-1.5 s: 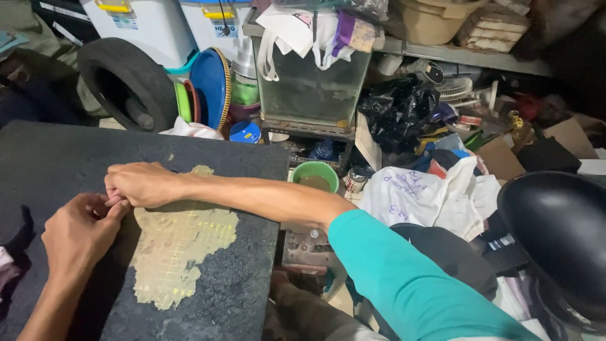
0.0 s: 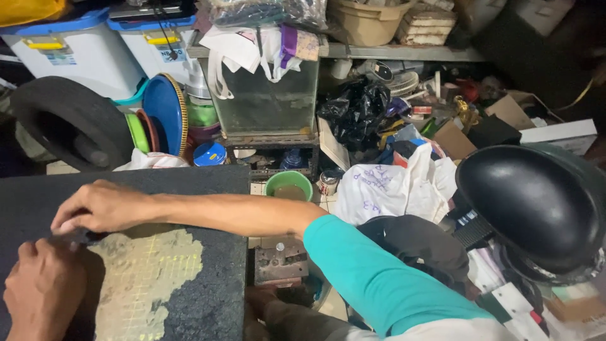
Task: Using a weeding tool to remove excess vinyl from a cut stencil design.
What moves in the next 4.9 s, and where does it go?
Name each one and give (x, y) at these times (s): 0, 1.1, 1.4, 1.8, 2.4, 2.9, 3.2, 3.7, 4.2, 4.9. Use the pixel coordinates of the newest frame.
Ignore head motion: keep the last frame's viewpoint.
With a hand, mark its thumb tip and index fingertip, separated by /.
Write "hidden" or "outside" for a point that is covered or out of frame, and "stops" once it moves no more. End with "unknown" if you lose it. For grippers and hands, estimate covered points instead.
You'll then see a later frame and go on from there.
left hand: (72, 247)/(51, 257) (64, 250)/(67, 248) (47, 241)/(63, 245) outside/(15, 246) (11, 248)/(18, 248) (36, 253)/(44, 255) (42, 254)/(47, 255) (72, 251)/(50, 255) (49, 260)/(48, 256) (29, 261)/(41, 257)
right hand: (62, 229)/(51, 230) (79, 248)/(79, 244) (77, 255)/(82, 248) (75, 253)/(75, 254) (72, 242)/(75, 249) (83, 243)/(70, 246) (72, 244)/(70, 242) (50, 250)/(55, 245) (47, 248)/(52, 243) (61, 245)/(74, 242)

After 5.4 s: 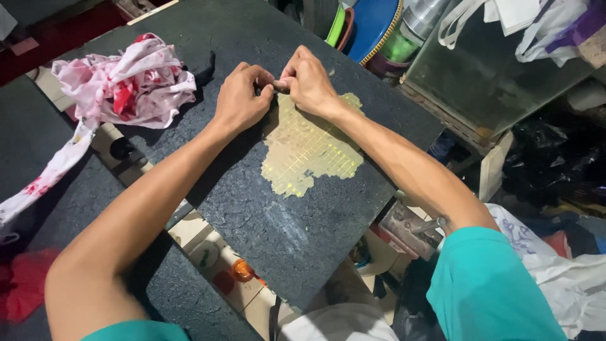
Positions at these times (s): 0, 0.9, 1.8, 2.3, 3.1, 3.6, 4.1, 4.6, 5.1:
left hand: (269, 86)/(272, 84) (267, 86)/(276, 84) (276, 86)/(277, 79) (290, 92)/(291, 93) (293, 80)/(288, 82) (290, 72)/(291, 72) (289, 84)/(293, 77) (293, 84)/(290, 87) (292, 81)/(286, 83)
right hand: (280, 77)/(287, 86) (280, 83)/(287, 86) (282, 78)/(289, 77) (303, 56)/(300, 57) (303, 92)/(303, 85) (295, 96)/(300, 91) (304, 74)/(310, 76) (296, 92)/(304, 90) (299, 81)/(306, 82)

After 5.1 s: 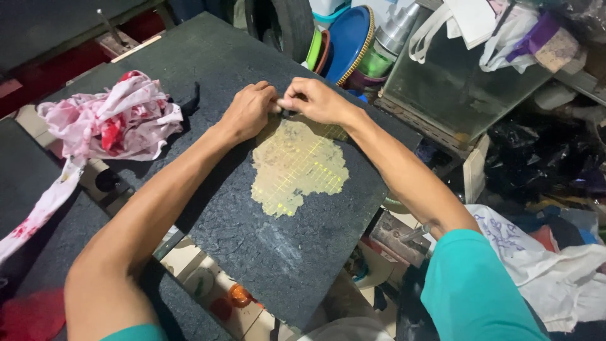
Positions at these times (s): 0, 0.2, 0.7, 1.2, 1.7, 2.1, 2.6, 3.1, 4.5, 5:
left hand: (276, 105)/(271, 106) (278, 106)/(271, 104) (274, 111)/(279, 104) (278, 106)/(276, 110) (281, 105)/(276, 106) (283, 113)/(283, 112) (279, 105)/(277, 110) (281, 96)/(284, 100) (283, 106)/(279, 112) (260, 65)/(260, 69)
right hand: (283, 105)/(290, 106) (280, 122)/(283, 114) (281, 105)/(290, 111) (287, 91)/(293, 102) (289, 103)/(291, 98) (291, 89)/(302, 100) (301, 70)/(291, 68) (293, 89)/(293, 84) (295, 91)/(292, 85) (280, 118)/(287, 116)

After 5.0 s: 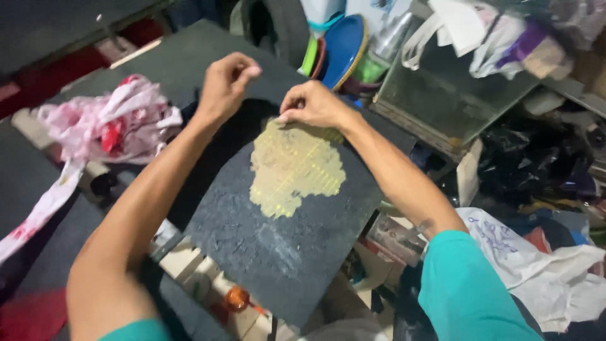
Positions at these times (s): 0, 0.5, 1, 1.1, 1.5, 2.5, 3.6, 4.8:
black strip of peeled vinyl scraps: (190, 109) (190, 109) (190, 109) (190, 109) (190, 109) (190, 109) (189, 101) (173, 85)
left hand: (258, 68)/(258, 72) (271, 83)/(267, 83) (277, 73)/(275, 77) (269, 70)/(278, 79) (268, 68)/(284, 78) (281, 90)/(275, 74) (209, 76)/(208, 73) (275, 112)/(275, 113)
right hand: (277, 119)/(284, 117) (276, 107)/(276, 108) (272, 82)/(271, 73) (272, 77)/(273, 78) (274, 73)/(267, 73) (268, 85)/(272, 82) (290, 78)/(295, 72) (283, 95)/(285, 87)

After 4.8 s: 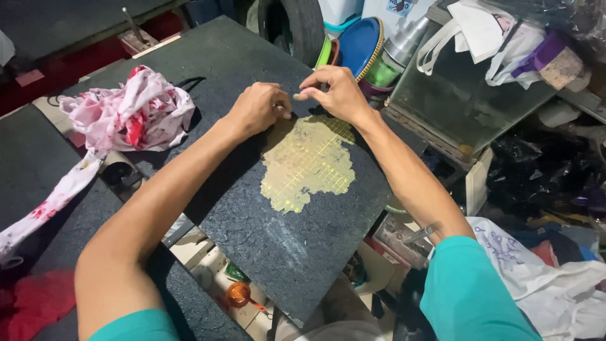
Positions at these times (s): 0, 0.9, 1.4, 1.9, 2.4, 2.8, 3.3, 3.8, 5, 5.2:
left hand: (288, 111)/(288, 113) (285, 106)/(281, 105) (269, 79)/(270, 83) (262, 73)/(262, 80) (265, 77)/(264, 84) (266, 78)/(267, 82) (267, 79)/(268, 82) (269, 81)/(270, 84) (275, 97)/(278, 93) (276, 98)/(278, 93)
right hand: (298, 94)/(300, 87) (288, 115)/(287, 104) (281, 114)/(280, 104) (283, 105)/(289, 115) (282, 103)/(291, 112) (285, 105)/(283, 106) (280, 112)/(281, 107) (281, 106)/(286, 110) (286, 113)/(286, 102) (286, 116)/(286, 109)

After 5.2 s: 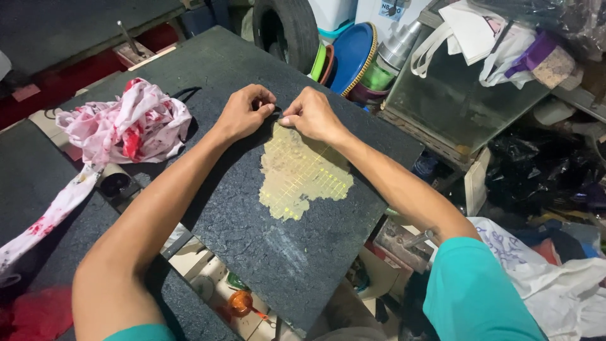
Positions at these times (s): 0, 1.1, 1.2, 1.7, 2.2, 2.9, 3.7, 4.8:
left hand: (271, 107)/(272, 101) (276, 112)/(275, 106) (276, 112)/(274, 105) (275, 111)/(275, 105) (286, 118)/(289, 111) (286, 99)/(288, 100) (257, 72)/(265, 80) (259, 73)/(266, 82)
right hand: (281, 124)/(281, 117) (290, 115)/(291, 115) (289, 116)/(289, 117) (289, 119)/(292, 115) (294, 101)/(297, 96) (302, 121)/(298, 116) (289, 119)/(297, 120) (290, 112)/(295, 118)

